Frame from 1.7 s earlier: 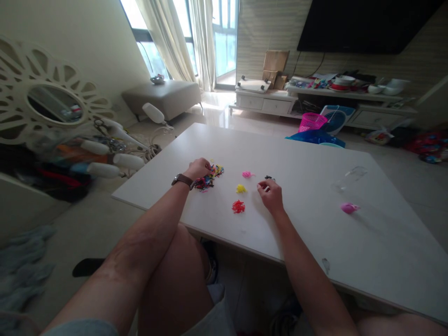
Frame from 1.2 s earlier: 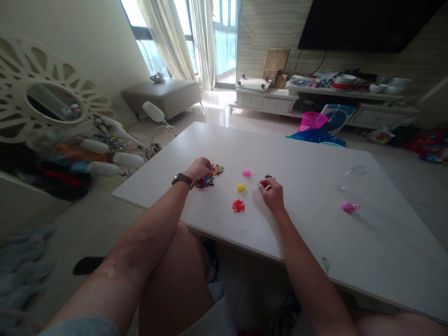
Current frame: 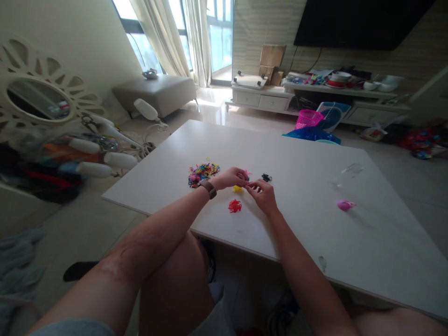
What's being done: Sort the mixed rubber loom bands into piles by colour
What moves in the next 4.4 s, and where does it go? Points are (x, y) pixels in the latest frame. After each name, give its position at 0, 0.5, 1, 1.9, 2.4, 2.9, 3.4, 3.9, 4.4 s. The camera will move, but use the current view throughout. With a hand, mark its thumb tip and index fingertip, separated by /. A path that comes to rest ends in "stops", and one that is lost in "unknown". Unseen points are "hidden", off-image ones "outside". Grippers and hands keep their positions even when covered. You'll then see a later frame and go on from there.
pink loom band: hidden hidden hidden (248, 176) (248, 177) (247, 173) (241, 171) hidden hidden
left hand: (250, 185)/(248, 182) (251, 185)/(253, 180) (251, 179)/(248, 180) (249, 173)/(243, 176) (249, 178)/(249, 178) (250, 174)/(246, 175) (243, 170)/(241, 170) (249, 166)/(254, 174) (260, 174)/(254, 187)
right hand: (246, 186)/(247, 188) (248, 185)/(248, 186) (249, 184)/(250, 186) (252, 181)/(253, 183) (253, 181)/(253, 183) (253, 180)/(255, 179) (254, 180)/(256, 181) (256, 180)/(256, 180) (248, 184)/(248, 184)

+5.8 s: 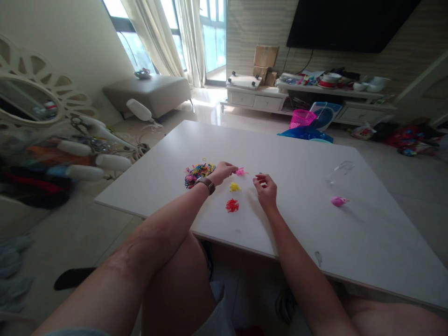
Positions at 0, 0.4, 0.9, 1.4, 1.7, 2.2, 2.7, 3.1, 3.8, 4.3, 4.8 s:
black loom band: hidden hidden hidden hidden hidden hidden hidden hidden (249, 180) (249, 176) (267, 178)
left hand: (238, 169)/(236, 173) (236, 168)/(236, 170) (242, 176)/(244, 174) (250, 181)/(250, 178) (245, 177)/(246, 175) (244, 169)/(245, 172) (253, 173)/(253, 179) (252, 184)/(249, 182) (244, 180)/(245, 182) (236, 172)/(238, 175) (243, 175)/(243, 177)
right hand: (254, 178)/(255, 177) (255, 179)/(255, 178) (254, 179)/(254, 180) (253, 180)/(251, 179) (265, 181)/(263, 181) (263, 187)/(262, 189) (247, 186)/(242, 183) (251, 182)/(249, 183) (251, 182)/(251, 183) (256, 180)/(255, 182) (267, 176)/(267, 178)

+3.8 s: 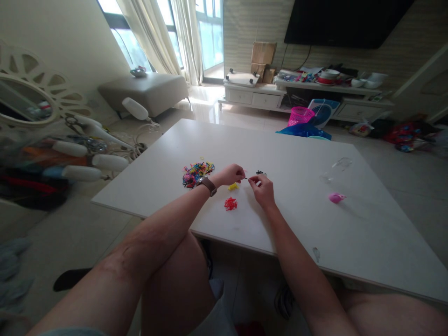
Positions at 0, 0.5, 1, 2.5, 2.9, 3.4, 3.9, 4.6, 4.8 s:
black loom band: (247, 178) (248, 174) (265, 176) hidden hidden hidden hidden hidden hidden
small bunch of mixed loom bands: hidden hidden hidden hidden hidden (204, 166) (233, 176) (237, 177) (240, 179)
left hand: (243, 178)/(243, 180) (234, 171)/(236, 173) (241, 173)/(241, 176) (200, 173)/(200, 171) (200, 165)/(200, 163) (209, 165)/(205, 165) (237, 176)/(234, 174) (242, 176)/(239, 175) (241, 180)/(240, 178)
right hand: (250, 180)/(250, 181) (254, 178)/(254, 180) (266, 174)/(265, 176) (268, 176)/(268, 177) (269, 177)/(268, 177) (268, 177)/(268, 177) (248, 181)/(247, 181) stops

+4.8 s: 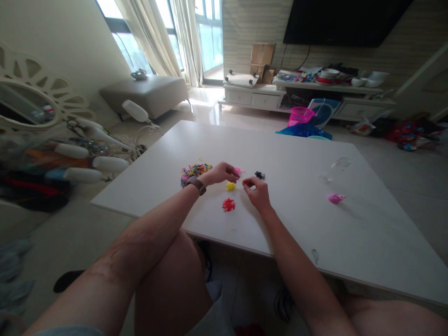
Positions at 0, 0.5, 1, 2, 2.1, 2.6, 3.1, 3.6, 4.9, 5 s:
small bunch of mixed loom bands: (238, 179) (241, 182) (225, 183) (237, 183) (236, 183) (237, 186) (239, 185) (236, 180) (241, 181) (240, 180)
left hand: (240, 181)/(239, 178) (240, 184)/(241, 183) (228, 185)/(227, 182) (237, 190)/(239, 184) (236, 190)/(239, 185) (234, 193)/(239, 187) (238, 194)/(241, 187) (239, 184)/(238, 182) (240, 186)/(243, 181) (240, 185)/(242, 180)
right hand: (244, 183)/(243, 184) (244, 183)/(243, 184) (244, 182)/(244, 184) (238, 187)/(235, 183) (238, 187)/(234, 184) (237, 187)/(236, 189) (243, 183)/(242, 187) (263, 183)/(263, 186) (243, 183)/(241, 185) (248, 181)/(246, 182)

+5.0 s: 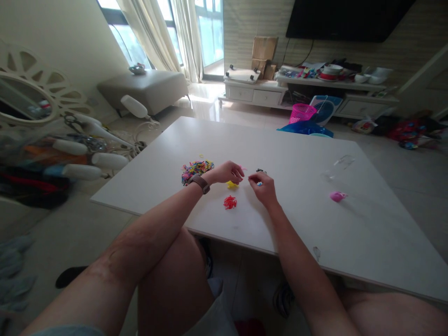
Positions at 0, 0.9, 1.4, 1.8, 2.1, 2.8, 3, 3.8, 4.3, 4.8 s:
left hand: (241, 183)/(243, 178) (241, 177)/(241, 175) (235, 188)/(237, 182) (232, 201)/(236, 199) (232, 198)/(236, 195) (225, 167)/(226, 166) (208, 161)/(208, 160) (201, 175)/(204, 171) (199, 173)/(199, 170) (200, 172)/(200, 170)
right hand: (250, 179)/(248, 180) (264, 178)/(260, 171) (264, 178)/(261, 170) (264, 178)/(261, 172) stops

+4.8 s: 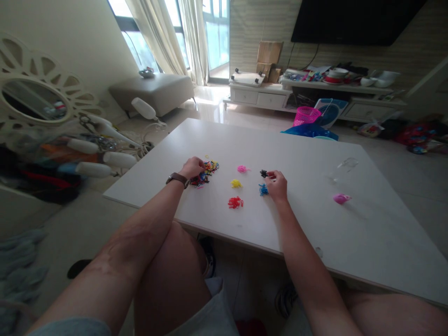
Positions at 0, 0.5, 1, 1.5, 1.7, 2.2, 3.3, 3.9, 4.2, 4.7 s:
left hand: (205, 172)/(205, 170) (206, 174)/(206, 171) (208, 173)/(206, 173) (208, 172)/(209, 170) (208, 170)/(208, 170) (209, 169)/(209, 168) (206, 169)/(206, 167) (203, 170)/(206, 167) (206, 167)/(205, 164) (238, 181)/(237, 175)
right hand: (268, 178)/(267, 175) (268, 178)/(267, 175) (268, 178)/(266, 176) (267, 178)/(266, 176) (267, 178)/(266, 177) (267, 178)/(266, 177) (267, 178)/(265, 177) (267, 178)/(265, 177) (267, 178)/(265, 177) (249, 181)/(248, 180)

